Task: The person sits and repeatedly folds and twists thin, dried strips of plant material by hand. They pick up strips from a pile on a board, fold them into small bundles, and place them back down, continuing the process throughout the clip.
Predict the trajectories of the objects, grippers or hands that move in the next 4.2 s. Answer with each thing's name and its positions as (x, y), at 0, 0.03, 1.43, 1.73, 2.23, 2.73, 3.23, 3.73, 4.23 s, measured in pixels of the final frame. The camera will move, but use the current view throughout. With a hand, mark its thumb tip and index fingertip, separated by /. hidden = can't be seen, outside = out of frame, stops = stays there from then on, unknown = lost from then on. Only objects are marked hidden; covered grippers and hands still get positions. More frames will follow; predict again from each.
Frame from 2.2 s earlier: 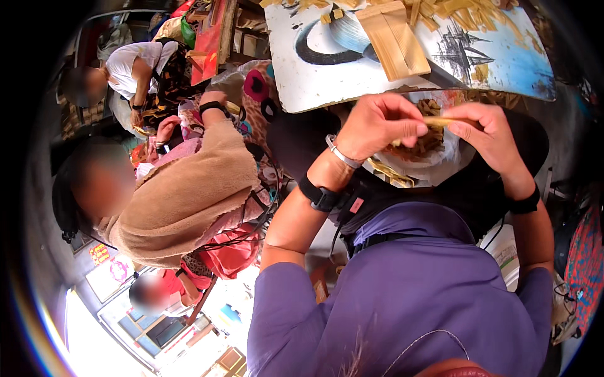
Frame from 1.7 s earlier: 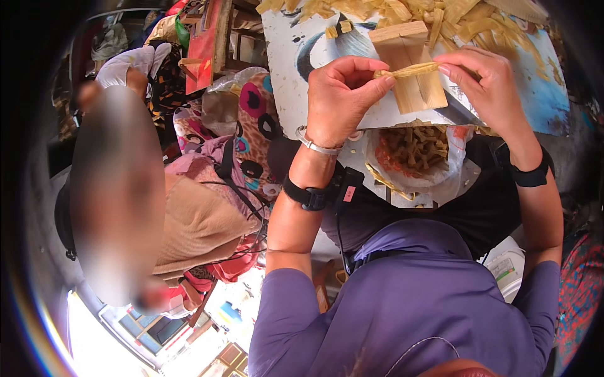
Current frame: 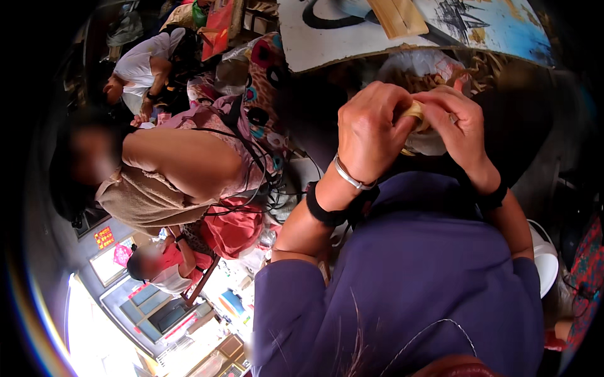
yellow dried strip: (416, 113) (418, 112) (415, 110) (413, 116) (423, 91) (428, 90) (429, 81) (393, 9) (385, 42)
left hand: (406, 112)/(407, 101) (407, 112)/(408, 102) (386, 81)/(409, 97) (415, 85)/(429, 115) (395, 89)/(395, 62) (415, 101)/(418, 81) (409, 82)/(408, 70) (377, 10)/(378, 11) (371, 31)/(381, 36)
right hand: (422, 105)/(418, 94) (421, 112)/(419, 99) (446, 110)/(440, 103) (450, 113)/(448, 103) (453, 96)/(444, 101) (440, 88)/(439, 96) (455, 96)/(448, 75) (427, 6)/outside (456, 9)/(452, 0)

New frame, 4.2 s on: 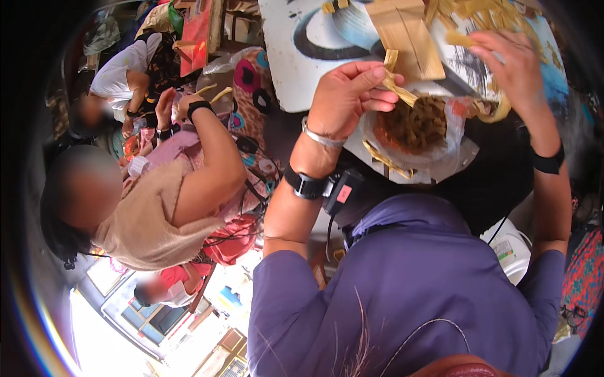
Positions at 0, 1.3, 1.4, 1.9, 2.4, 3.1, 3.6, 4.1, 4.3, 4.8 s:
yellow dried strip: hidden (432, 185) (432, 189) (435, 157) (438, 157) (410, 175) (410, 183) (430, 156) (435, 156) (427, 145)
left hand: (378, 69)/(388, 72) (419, 193)/(427, 186) (421, 196)/(427, 188) (425, 161)/(423, 168) (438, 165)/(429, 162) (407, 154)/(425, 168) (403, 182)/(411, 185) (423, 170)/(432, 148) (418, 168)/(425, 149) (422, 125)/(433, 141)
right hand: (481, 47)/(477, 34) (429, 196)/(433, 172) (428, 199)/(431, 176) (444, 169)/(441, 152) (457, 162)/(455, 138) (445, 172)/(441, 166) (465, 176)/(462, 161) (448, 169)/(441, 166) (452, 160)/(447, 154) (453, 143)/(449, 139)

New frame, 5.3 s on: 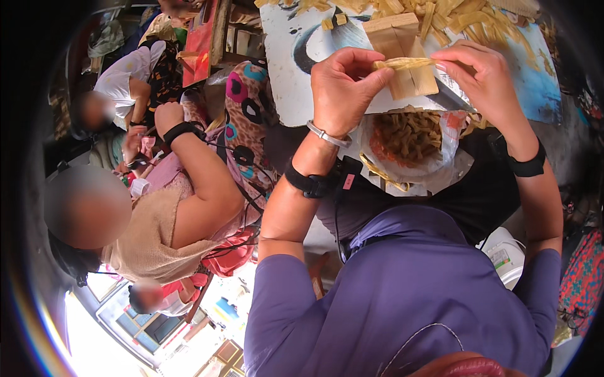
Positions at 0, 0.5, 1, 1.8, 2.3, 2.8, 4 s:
yellow dried strip: (401, 64) (385, 97) hidden hidden hidden hidden hidden
yellow dried strip: hidden hidden (405, 200) (433, 196) (436, 172) (424, 178) (410, 191)
left hand: (389, 72)/(382, 63) (388, 101)/(382, 90) (414, 178)/(416, 184) (425, 196)/(427, 189) (441, 187)/(432, 177) (412, 176)/(413, 174) (387, 181)/(382, 199)
right hand: (442, 65)/(437, 56) (463, 64)/(459, 50) (400, 240)/(402, 239) (438, 198)/(433, 194) (451, 185)/(433, 174) (440, 189)/(432, 174) (427, 202)/(430, 189)

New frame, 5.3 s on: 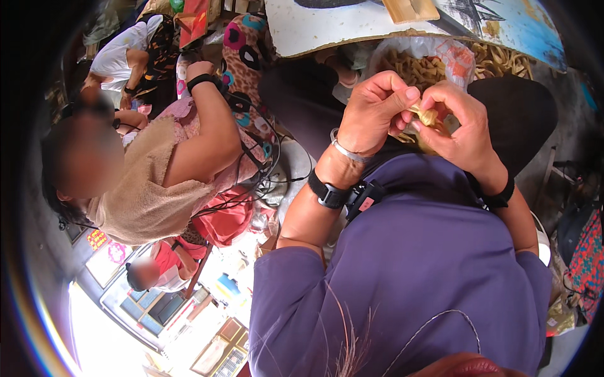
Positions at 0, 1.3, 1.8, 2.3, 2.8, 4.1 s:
yellow dried strip: (427, 115) (416, 96) (431, 91) (437, 107) (411, 3) hidden
left hand: (412, 87)/(406, 99) (409, 69)/(432, 90) (424, 98)/(423, 92) (401, 79)/(415, 98) (390, 3)/(392, 2) (415, 122)/(412, 119)
right hand: (418, 123)/(423, 101) (444, 100)/(438, 106) (455, 94)/(451, 94) (464, 101)/(461, 105) (449, 6)/outside (437, 147)/(431, 145)

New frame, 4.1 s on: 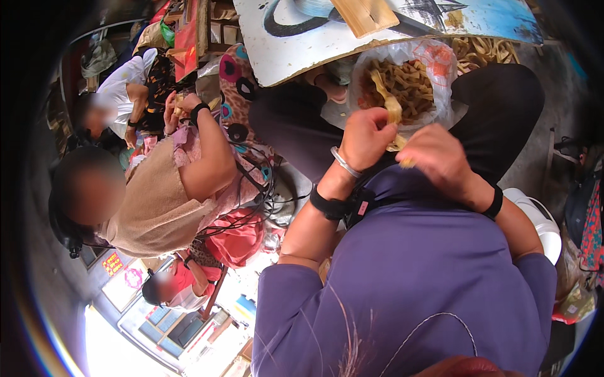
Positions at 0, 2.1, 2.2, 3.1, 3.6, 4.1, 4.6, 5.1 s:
yellow dried strip: (393, 111) (410, 100) (408, 103) (396, 100) (405, 106) (412, 111) (406, 86) (375, 20)
left hand: (396, 128)/(394, 126) (383, 107)/(390, 80) (386, 105)/(392, 85) (408, 105)/(406, 114) (392, 83)/(396, 91) (394, 83)/(397, 93) (400, 90)/(396, 78) (351, 29)/(355, 22)
right hand: (416, 151)/(410, 150) (435, 115)/(425, 109) (433, 117)/(423, 110) (415, 132)/(417, 141) (402, 118)/(407, 92) (409, 116)/(411, 104) (429, 93)/(422, 77) (412, 15)/(405, 11)

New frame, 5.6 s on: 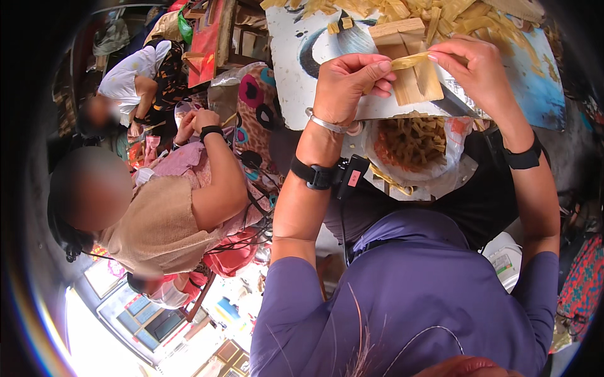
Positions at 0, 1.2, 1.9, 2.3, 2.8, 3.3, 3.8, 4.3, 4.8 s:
yellow dried strip: hidden (445, 151) (455, 183) (451, 167) (437, 173) (418, 175) (414, 206) (423, 199) (413, 215)
left hand: (383, 62)/(388, 61) (438, 157)/(442, 141) (445, 174)/(450, 169) (447, 176)/(444, 169) (416, 174)/(413, 172) (405, 177)/(413, 158) (409, 211)/(422, 192) (410, 207)/(405, 201) (424, 210)/(426, 215)
right hand: (435, 55)/(435, 47) (471, 167)/(468, 157) (461, 187)/(458, 180) (463, 174)/(452, 160) (471, 179)/(467, 172) (439, 190)/(433, 179) (427, 219)/(423, 221) (433, 204)/(434, 205) (430, 216)/(433, 217)

